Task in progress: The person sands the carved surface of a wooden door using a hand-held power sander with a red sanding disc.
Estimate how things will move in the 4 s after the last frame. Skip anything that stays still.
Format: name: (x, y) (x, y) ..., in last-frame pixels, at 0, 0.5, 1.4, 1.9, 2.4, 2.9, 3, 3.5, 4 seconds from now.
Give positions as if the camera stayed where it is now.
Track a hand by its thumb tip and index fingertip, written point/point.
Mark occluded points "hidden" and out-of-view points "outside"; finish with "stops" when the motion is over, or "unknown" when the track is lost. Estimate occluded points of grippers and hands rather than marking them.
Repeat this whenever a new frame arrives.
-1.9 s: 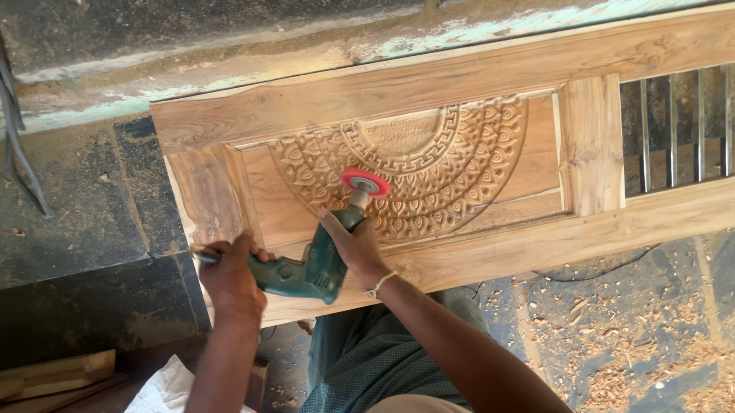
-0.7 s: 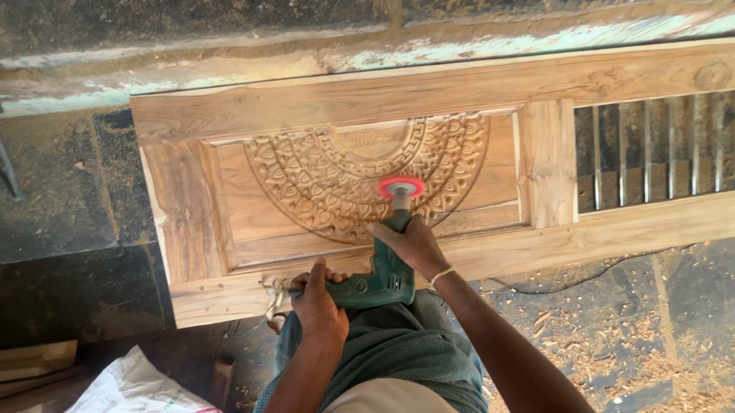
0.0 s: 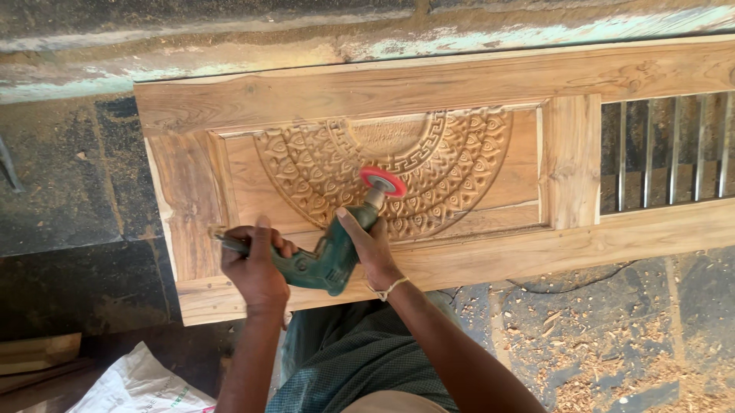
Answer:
left hand: (263, 222)/(258, 235) (244, 212)/(235, 223) (215, 203)/(209, 214) (177, 162)/(169, 174) (341, 285)/(345, 289) (424, 233)/(411, 242) (429, 214)/(418, 219) (444, 203)/(433, 212) (463, 153)/(459, 159)
right hand: (342, 213)/(353, 218) (328, 211)/(341, 212) (306, 196)/(311, 200) (274, 154)/(282, 162) (316, 207)/(338, 177) (355, 195)/(346, 150) (351, 180)/(338, 141) (363, 182)/(342, 140) (377, 169)/(344, 148)

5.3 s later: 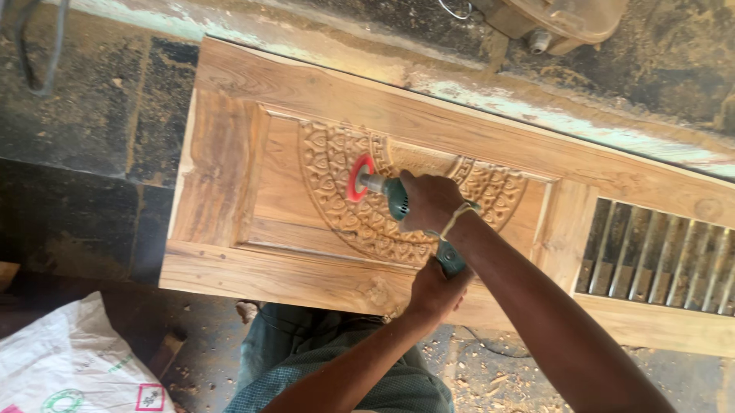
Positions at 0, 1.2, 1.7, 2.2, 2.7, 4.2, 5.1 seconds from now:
left hand: (475, 270)/(458, 276) (500, 242)/(499, 242) (524, 233)/(518, 245) (495, 216)/(495, 222) (436, 231)/(411, 239) (380, 274)/(361, 270) (432, 273)/(423, 281)
right hand: (405, 229)/(405, 185) (434, 224)/(411, 184) (445, 226)/(417, 188) (417, 191)/(392, 154) (375, 186)/(381, 138) (341, 213)/(358, 163) (365, 251)/(349, 202)

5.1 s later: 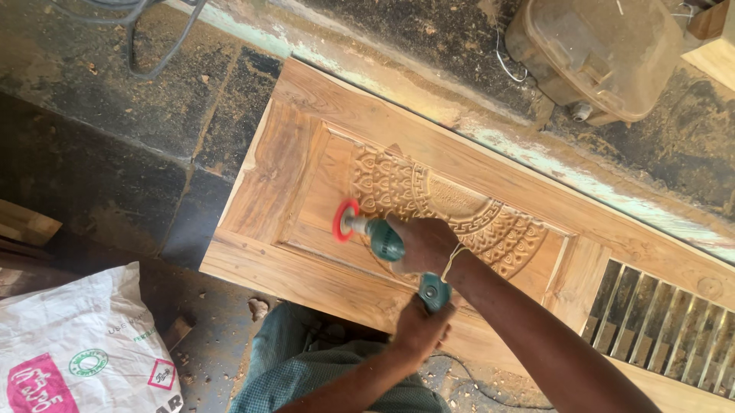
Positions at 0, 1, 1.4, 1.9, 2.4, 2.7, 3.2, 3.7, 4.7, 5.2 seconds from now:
left hand: (458, 302)/(446, 309) (443, 301)/(430, 308) (432, 310)/(411, 312) (374, 318)/(348, 302) (296, 279)/(298, 266) (270, 238)/(274, 239) (353, 294)/(355, 278) (363, 305)/(337, 284) (355, 286)/(347, 268) (329, 264)/(333, 247)
right hand: (399, 270)/(391, 222) (394, 262)/(394, 214) (390, 262)/(400, 212) (364, 245)/(386, 230) (338, 231)/(368, 238) (321, 207)/(346, 221) (383, 232)/(410, 229) (346, 231)/(374, 207) (359, 218)/(391, 199) (364, 208)/(392, 209)

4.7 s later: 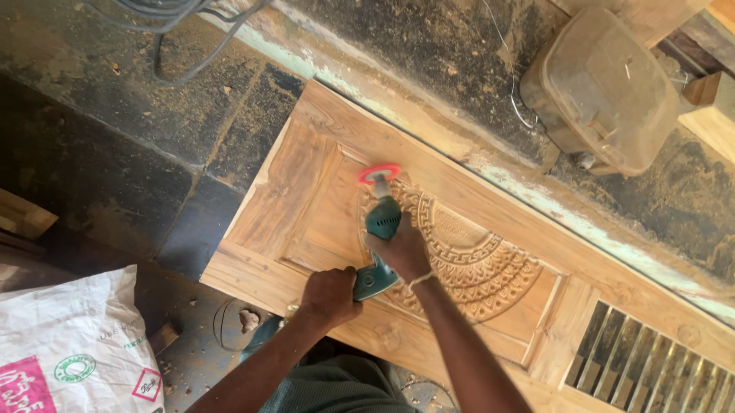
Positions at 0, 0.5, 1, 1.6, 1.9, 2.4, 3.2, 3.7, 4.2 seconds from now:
left hand: (357, 301)/(350, 282) (334, 277)/(338, 261) (284, 262)/(285, 241) (285, 275)/(285, 254) (296, 309)/(290, 291) (282, 404)/(269, 384) (373, 321)/(344, 314) (356, 388)/(326, 382) outside
right hand: (368, 234)/(399, 218) (374, 225)/(399, 228) (319, 198)/(348, 196) (312, 209)/(344, 205) (313, 239)/(343, 226) (285, 318)/(312, 289) (340, 261)/(358, 227) (319, 322)/(336, 282) (308, 361)/(333, 336)

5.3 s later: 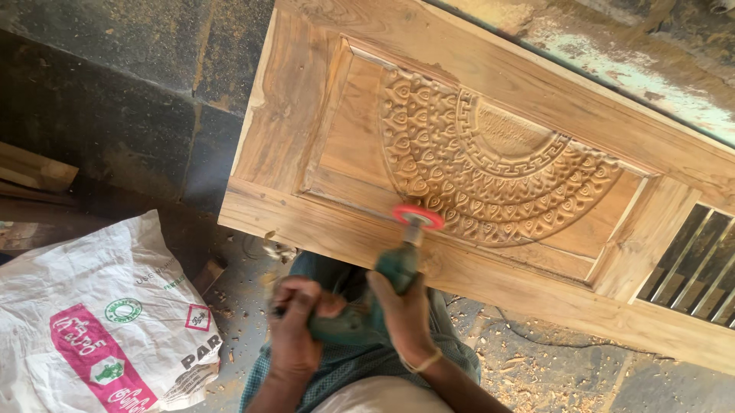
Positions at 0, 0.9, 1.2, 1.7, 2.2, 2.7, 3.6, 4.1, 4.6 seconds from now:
left hand: (314, 287)/(311, 294) (192, 286)/(211, 314) (260, 293)/(266, 319) (352, 282)/(347, 303) (292, 288)/(299, 313) (216, 279)/(225, 309) (375, 263)/(366, 271) (342, 232)/(333, 241) (312, 108)/(299, 116)
right hand: (373, 277)/(392, 273) (284, 264)/(312, 256) (341, 285)/(365, 276) (420, 283)/(426, 283) (371, 276)/(373, 275) (316, 253)/(339, 251) (415, 266)/(413, 267) (390, 239)/(393, 245) (349, 157)/(343, 162)

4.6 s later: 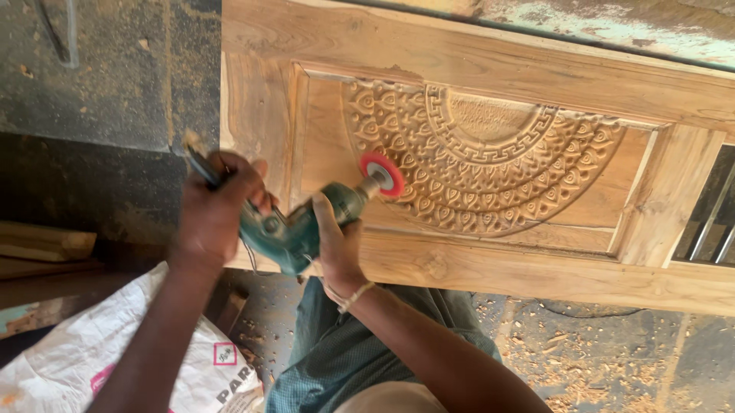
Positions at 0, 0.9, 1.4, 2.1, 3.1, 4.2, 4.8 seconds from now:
left hand: (261, 169)/(249, 181) (250, 172)/(237, 183) (279, 240)/(272, 250) (294, 276)/(286, 283) (301, 320)/(297, 331) (343, 320)/(339, 331) (304, 260)/(294, 266)
right hand: (317, 199)/(315, 204) (310, 192)/(303, 197) (337, 242)/(343, 241) (350, 275)/(352, 268) (362, 294)/(377, 287) (394, 298)/(428, 291) (363, 260)/(370, 255)

